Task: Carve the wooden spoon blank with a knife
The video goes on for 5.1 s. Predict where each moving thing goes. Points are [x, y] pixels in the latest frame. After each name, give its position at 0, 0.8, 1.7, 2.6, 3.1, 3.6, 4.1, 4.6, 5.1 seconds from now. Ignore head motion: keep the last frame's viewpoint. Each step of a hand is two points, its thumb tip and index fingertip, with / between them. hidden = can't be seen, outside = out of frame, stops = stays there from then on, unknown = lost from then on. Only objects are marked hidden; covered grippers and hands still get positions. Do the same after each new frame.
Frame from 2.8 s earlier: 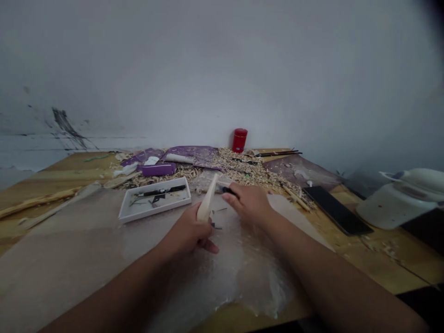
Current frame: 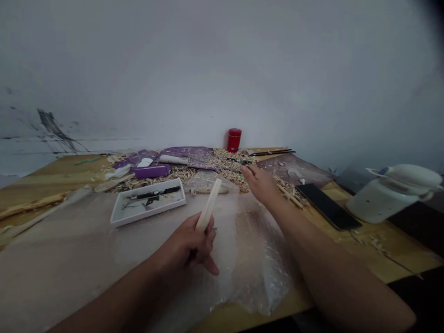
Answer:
pale wooden spoon blank: [207, 211] [202, 202] [201, 199] [211, 208] [202, 205] [208, 212] [204, 211] [203, 212] [201, 209]
yellow and black utility knife: [248, 166] [215, 204] [214, 205] [245, 172] [216, 204] [233, 181] [222, 195] [224, 192] [241, 174]
left hand: [209, 248]/[207, 232] [207, 230]/[207, 220] [214, 215]/[208, 221] [220, 223]/[217, 228] [216, 219]/[210, 220] [223, 234]/[215, 235] [217, 225]/[212, 223] [216, 233]/[208, 233] [212, 219]/[209, 222]
right hand: [238, 171]/[241, 178] [208, 210]/[216, 206] [208, 211]/[218, 208] [237, 173]/[243, 178] [208, 211]/[218, 208] [229, 181]/[235, 186] [214, 200]/[223, 198] [215, 198]/[224, 195] [233, 177]/[239, 181]

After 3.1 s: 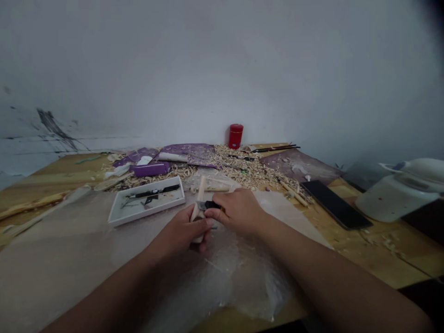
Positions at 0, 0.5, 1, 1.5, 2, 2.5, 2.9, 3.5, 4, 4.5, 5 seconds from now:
pale wooden spoon blank: [199, 205] [206, 213] [201, 212] [200, 213] [197, 210] [184, 195] [197, 214] [189, 196] [184, 185] [190, 190] [195, 194]
yellow and black utility knife: [213, 205] [232, 180] [219, 195] [221, 192] [241, 172] [231, 201] [241, 200] stops
small grey sandpaper piece: [202, 229] [202, 229] [202, 229] [202, 229] [202, 229] [202, 229] [202, 229] [202, 229] [203, 218] [203, 205] [207, 195]
left hand: [214, 220]/[208, 221] [221, 236]/[213, 237] [215, 227]/[210, 224] [214, 235]/[205, 235] [209, 220]/[206, 223] [192, 194]/[196, 198] [196, 200]/[204, 212] [199, 200]/[203, 199] [186, 191]/[194, 189] [187, 192]/[195, 207] [191, 198]/[196, 219]
right hand: [206, 212]/[217, 207] [228, 180]/[235, 184] [212, 200]/[222, 198] [213, 198]/[224, 194] [233, 175]/[239, 179] [219, 202]/[222, 190] [207, 216]/[199, 197] [202, 214]/[208, 204] [203, 238]/[199, 234] [207, 211]/[200, 204] [206, 207]/[204, 196]

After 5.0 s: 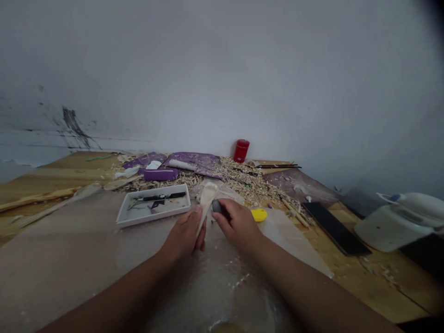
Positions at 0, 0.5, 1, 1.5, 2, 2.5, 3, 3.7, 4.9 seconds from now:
small grey sandpaper piece: [217, 206] [211, 222] [218, 209] [209, 223] [219, 207] [207, 224] [217, 210] [208, 222] [221, 205]
right hand: [214, 217]/[213, 206] [211, 226]/[211, 221] [215, 219]/[213, 214] [213, 223]/[215, 221] [217, 216]/[219, 216] [212, 224]/[215, 222] [214, 220]/[217, 219] [212, 221]/[217, 219] [219, 212]/[222, 209]

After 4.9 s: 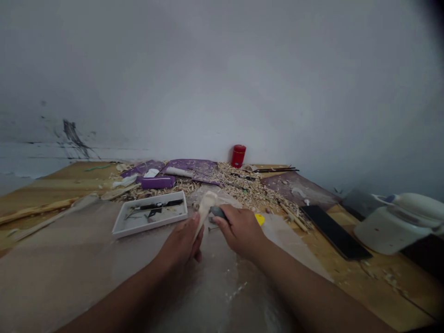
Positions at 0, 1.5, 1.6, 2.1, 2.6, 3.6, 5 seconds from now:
small grey sandpaper piece: [217, 212] [229, 205] [222, 211] [221, 213] [212, 222] [232, 203] [216, 217]
left hand: [200, 213]/[200, 240] [201, 217]/[209, 242] [201, 217]/[211, 240] [201, 218]/[206, 246] [201, 217]/[200, 243] [205, 224]/[205, 221] [206, 219]/[208, 224]
right hand: [215, 219]/[218, 216] [228, 210]/[227, 207] [222, 219]/[221, 213] [218, 224]/[218, 214] [213, 228]/[213, 220] [230, 209]/[230, 202] [217, 222]/[216, 216]

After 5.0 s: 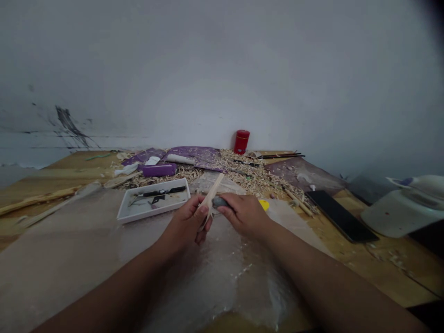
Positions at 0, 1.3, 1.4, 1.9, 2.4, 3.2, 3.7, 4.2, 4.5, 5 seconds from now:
small grey sandpaper piece: [219, 202] [220, 198] [219, 199] [232, 186] [221, 197] [218, 236] stops
left hand: [210, 204]/[211, 210] [209, 204]/[205, 213] [209, 205]/[206, 215] [212, 208]/[207, 218] [212, 208]/[208, 218] [204, 202]/[206, 194] [208, 208]/[198, 182] stops
right hand: [221, 208]/[220, 201] [217, 207]/[223, 205] [219, 205]/[224, 204] [228, 194]/[232, 196] [221, 204]/[225, 202] [216, 216]/[213, 185] [213, 225]/[210, 189] [213, 221]/[208, 189] stops

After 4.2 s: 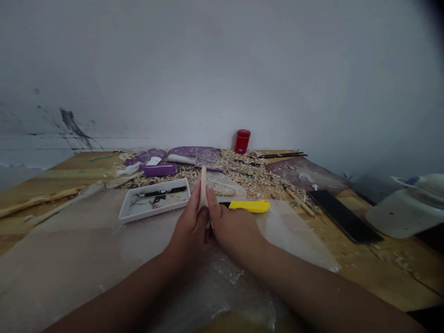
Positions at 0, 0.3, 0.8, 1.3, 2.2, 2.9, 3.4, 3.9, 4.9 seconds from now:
yellow and black utility knife: [244, 205] [244, 205] [244, 205] [226, 206] [215, 209] [219, 206] stops
left hand: [210, 208]/[198, 185] [210, 209]/[195, 186] [209, 209]/[196, 185] [205, 206]/[201, 185] [205, 206]/[207, 214] [209, 207]/[209, 218] [210, 209]/[210, 220] [214, 212]/[212, 224] [213, 210]/[210, 221]
right hand: [213, 221]/[208, 189] [213, 222]/[206, 191] [215, 222]/[207, 192] [228, 211]/[224, 202] [213, 215]/[217, 211] [218, 212]/[223, 208] [217, 212]/[222, 209] [221, 212]/[224, 207] [220, 212]/[224, 206]

